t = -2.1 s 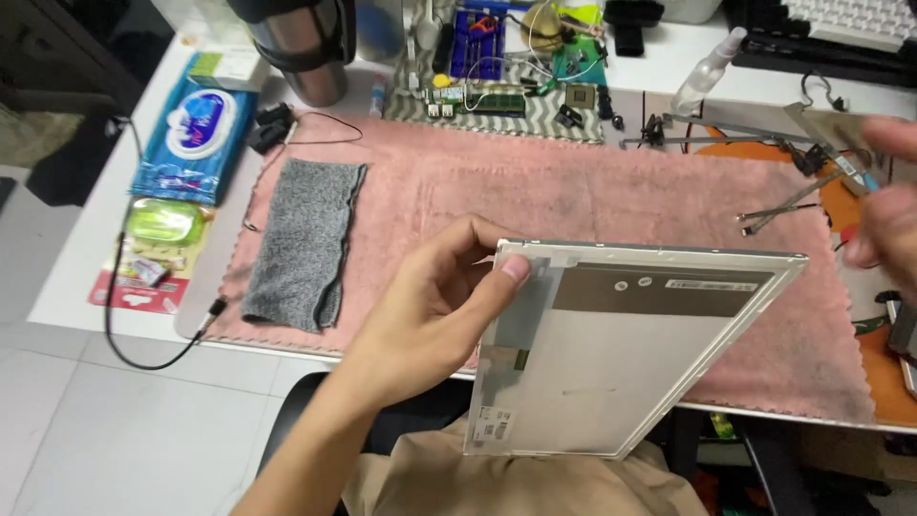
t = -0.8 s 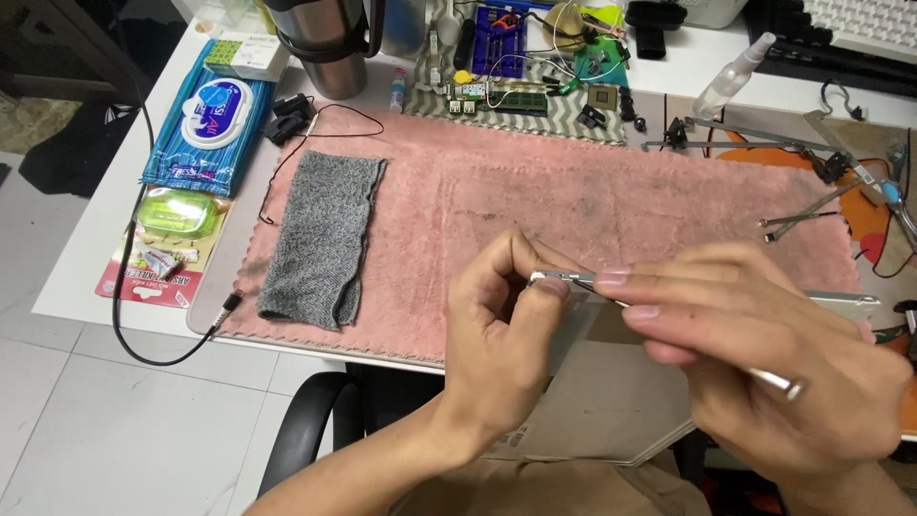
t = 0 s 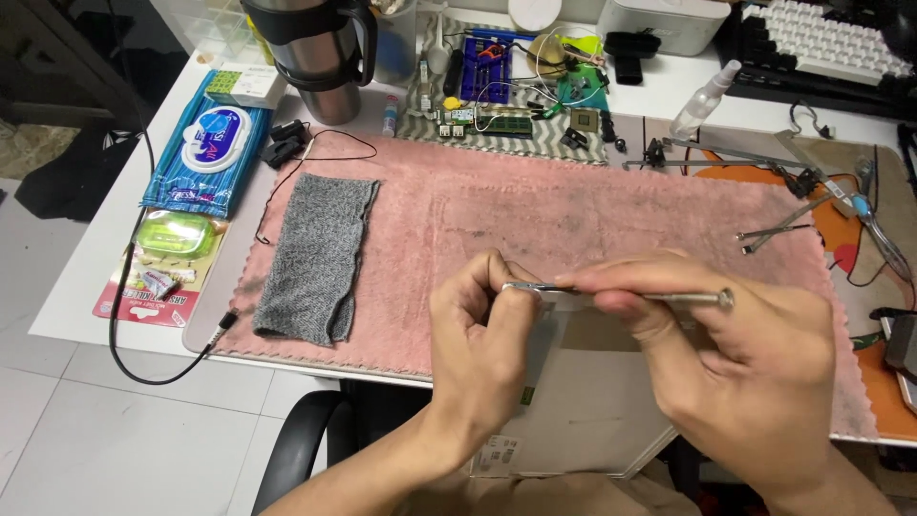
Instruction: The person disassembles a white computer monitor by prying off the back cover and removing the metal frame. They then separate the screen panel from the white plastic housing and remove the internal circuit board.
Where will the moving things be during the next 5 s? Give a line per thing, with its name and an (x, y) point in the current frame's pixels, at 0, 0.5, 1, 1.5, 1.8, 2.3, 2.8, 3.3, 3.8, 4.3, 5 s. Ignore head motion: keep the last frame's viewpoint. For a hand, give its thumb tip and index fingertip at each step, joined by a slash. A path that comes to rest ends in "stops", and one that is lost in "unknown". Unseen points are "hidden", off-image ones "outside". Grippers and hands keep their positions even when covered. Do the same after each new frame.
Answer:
white LCD screen panel: (595, 390) (621, 383) (620, 380) (614, 385) (622, 387) (616, 369) (607, 359) stops
thin silver screwdriver: (630, 294) (774, 347) (790, 348) (759, 392) (794, 324) outside outside (870, 339) (862, 274) outside (811, 298)
left hand: (521, 284)/(507, 322) (520, 280)/(515, 316) (514, 290)/(511, 317) (513, 296)/(510, 323) (510, 297)/(507, 322) (484, 277)/(497, 294) (472, 279)/(477, 289) (477, 286)/(484, 292) (481, 278)/(497, 292) (468, 264)/(490, 279) (691, 264)/(609, 258)
right hand: (604, 287)/(594, 285) (745, 324)/(733, 321) (745, 322)/(748, 322) (710, 359)/(708, 337) (735, 305)/(727, 298) (872, 286)/(850, 292) (864, 283)/(838, 280) (826, 313)/(795, 297) (783, 261)/(779, 258) outside (797, 298)/(770, 283)

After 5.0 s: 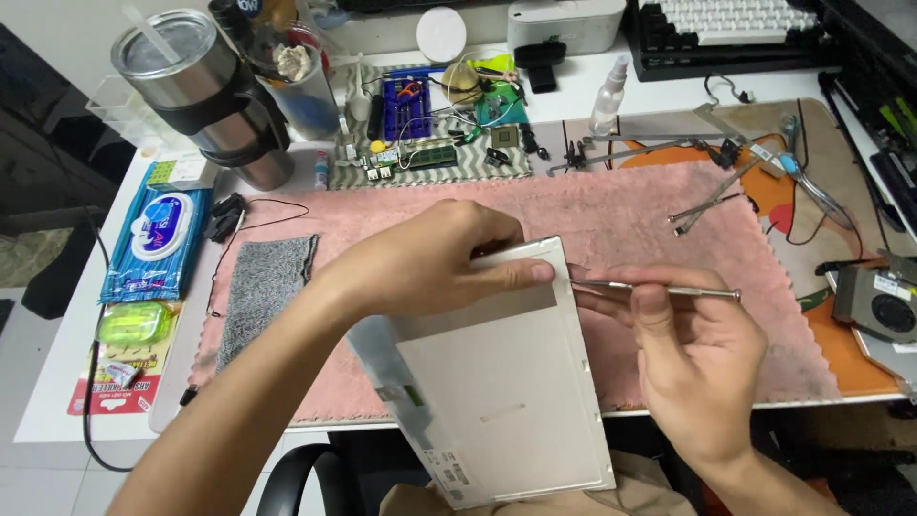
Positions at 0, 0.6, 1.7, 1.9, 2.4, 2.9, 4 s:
white LCD screen panel: (487, 380) (507, 273) (453, 297) (464, 295) (456, 303) (481, 300) (489, 297)
thin silver screwdriver: (659, 288) (680, 201) (361, 346) (358, 348) (510, 262) (500, 294) (673, 239)
left hand: (551, 275)/(482, 282) (294, 223)/(320, 260) (343, 286)/(323, 288) (348, 288)/(329, 281) (353, 284)/(323, 295) (364, 277)/(340, 292) (358, 273)/(353, 286)
right hand: (644, 291)/(628, 279) (741, 196)/(663, 192) (337, 322)/(315, 314) (336, 329)/(311, 318) (467, 248)/(480, 243) (466, 288)/(459, 286) (628, 225)/(628, 221)

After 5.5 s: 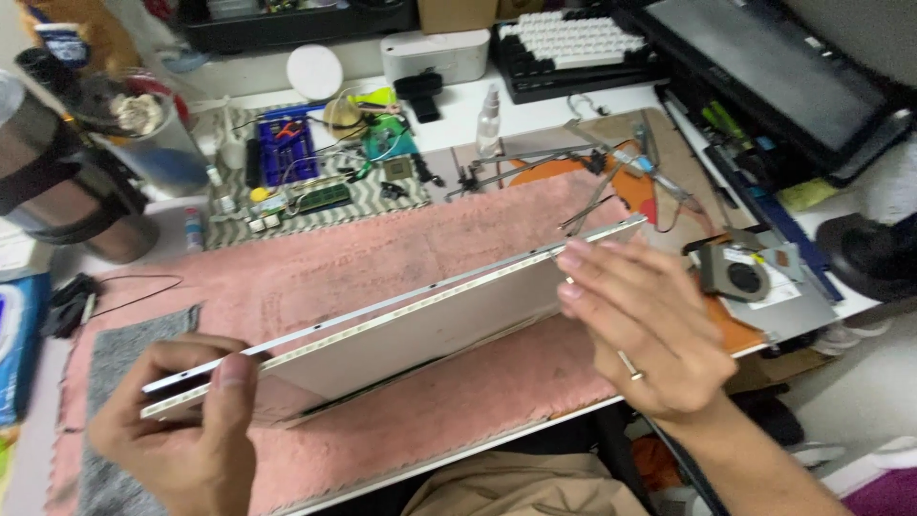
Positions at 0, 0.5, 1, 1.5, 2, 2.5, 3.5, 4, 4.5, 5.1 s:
white LCD screen panel: (415, 333) (423, 329) (422, 334) (429, 321) (438, 314) (463, 315) (448, 454) (396, 465) (411, 462) (450, 439)
thin silver screwdriver: (609, 337) (737, 243) (720, 256) (671, 280) (679, 236) (706, 250) (547, 346) (362, 363) (474, 329) (575, 309)
thin metal frame with label strip: (401, 301) (390, 303) (385, 303) (383, 293) (409, 258) (362, 293) hidden hidden hidden hidden
left hand: (235, 346)/(236, 369) (232, 350)/(234, 371) (228, 345)/(229, 373) (228, 357)/(226, 381) (304, 318)/(290, 304) (559, 299)/(525, 253) (413, 409)/(384, 365) (382, 407)/(363, 382) (395, 413)/(382, 392) (412, 398)/(389, 387)
right hand: (578, 298)/(560, 291) (700, 234)/(688, 233) (671, 243)/(672, 235) (642, 248)/(631, 239) (643, 213)/(631, 210) (668, 230)/(655, 225) (460, 387)/(448, 354) (317, 371)/(313, 361) (387, 343)/(389, 337) (521, 325)/(522, 310)

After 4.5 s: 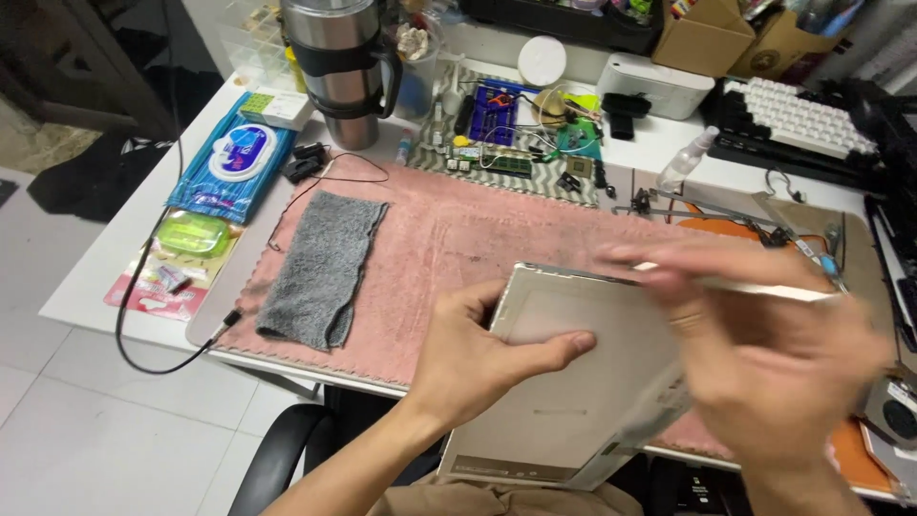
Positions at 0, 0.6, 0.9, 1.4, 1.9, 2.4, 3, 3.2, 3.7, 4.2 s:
white LCD screen panel: (573, 384) (600, 388) (598, 388) (603, 391) (599, 391) (606, 398) (590, 400) (594, 405) (588, 397) (587, 389)
thin silver screwdriver: (745, 285) (817, 320) (787, 375) outside (879, 368) (897, 373) (844, 425) (845, 374) outside (874, 444)
left hand: (584, 338)/(564, 322) (583, 340)/(560, 325) (587, 344)/(563, 324) (583, 350)/(555, 339) (584, 353)/(556, 340) (589, 360)/(562, 348) (584, 362)/(557, 346) (580, 368)/(551, 359) (570, 364)/(541, 356) (571, 364)/(544, 358)
right hand: (647, 270)/(652, 266) (748, 314)/(758, 301) (725, 335)/(722, 319) (846, 322)/(853, 316) (795, 344)/(813, 334) (822, 352)/(822, 346) (782, 373)/(784, 351) (777, 351)/(795, 337) (876, 365)/(866, 356) (833, 386)/(814, 371)

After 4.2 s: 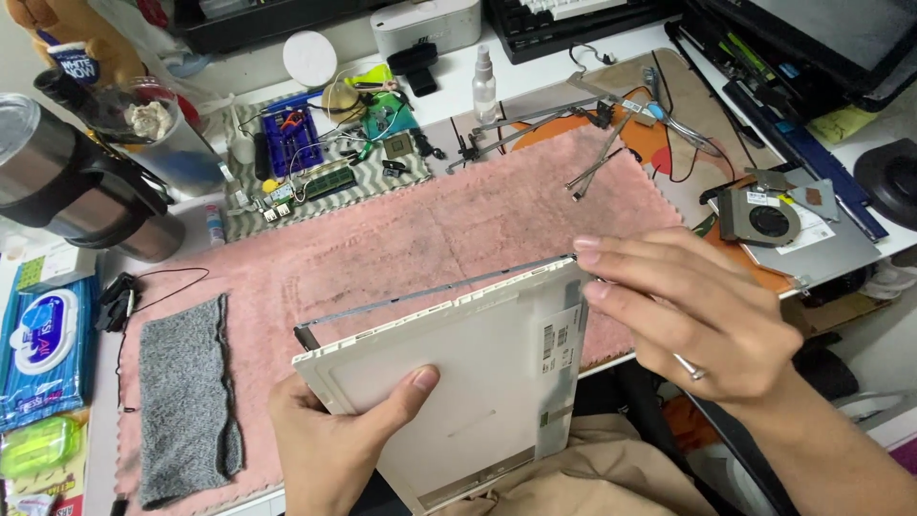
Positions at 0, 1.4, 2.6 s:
thin silver screwdriver: (659, 337) (593, 275) (667, 325)
right hand: (611, 294)/(587, 290) (545, 312)/(545, 283) (615, 354)/(598, 266)

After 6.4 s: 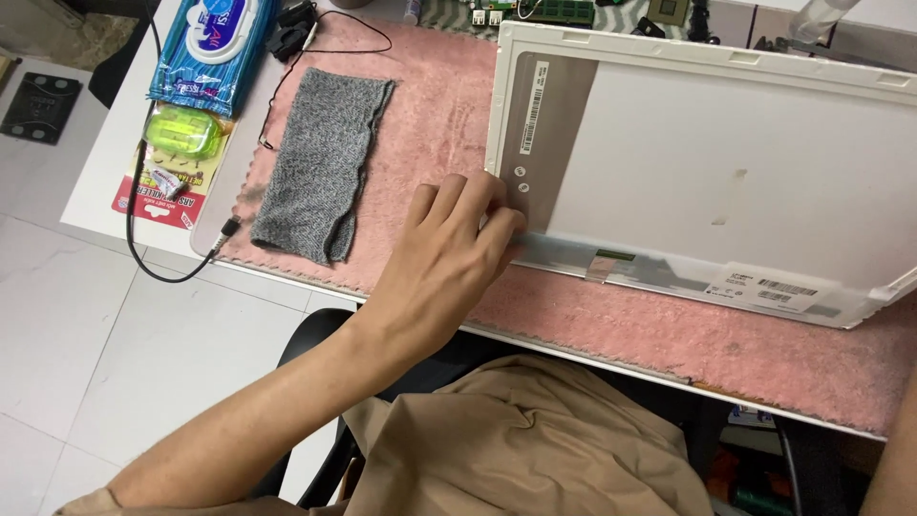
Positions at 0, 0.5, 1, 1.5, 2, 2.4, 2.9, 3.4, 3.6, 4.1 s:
white LCD screen panel: (709, 179) (716, 181) (729, 184) (749, 165) (744, 180) (657, 68) (345, 154) (329, 149) (327, 151) (292, 144)
thin silver screwdriver: hidden hidden hidden outside outside outside outside (887, 188) (893, 191) (901, 218)
thin metal frame with label strip: (673, 275) (684, 286) (678, 292) (700, 289) (688, 321) (680, 303) (680, 303) (684, 192) (684, 191) (636, 256)
left hand: (500, 229)/(505, 225) (491, 228)/(521, 213) (508, 247)/(535, 222) (499, 283)/(519, 280) (522, 322)/(520, 313) (536, 288)/(533, 269) (357, 323)/(347, 288) (313, 248)/(327, 255) (309, 249)/(323, 263) (264, 242)/(287, 214)

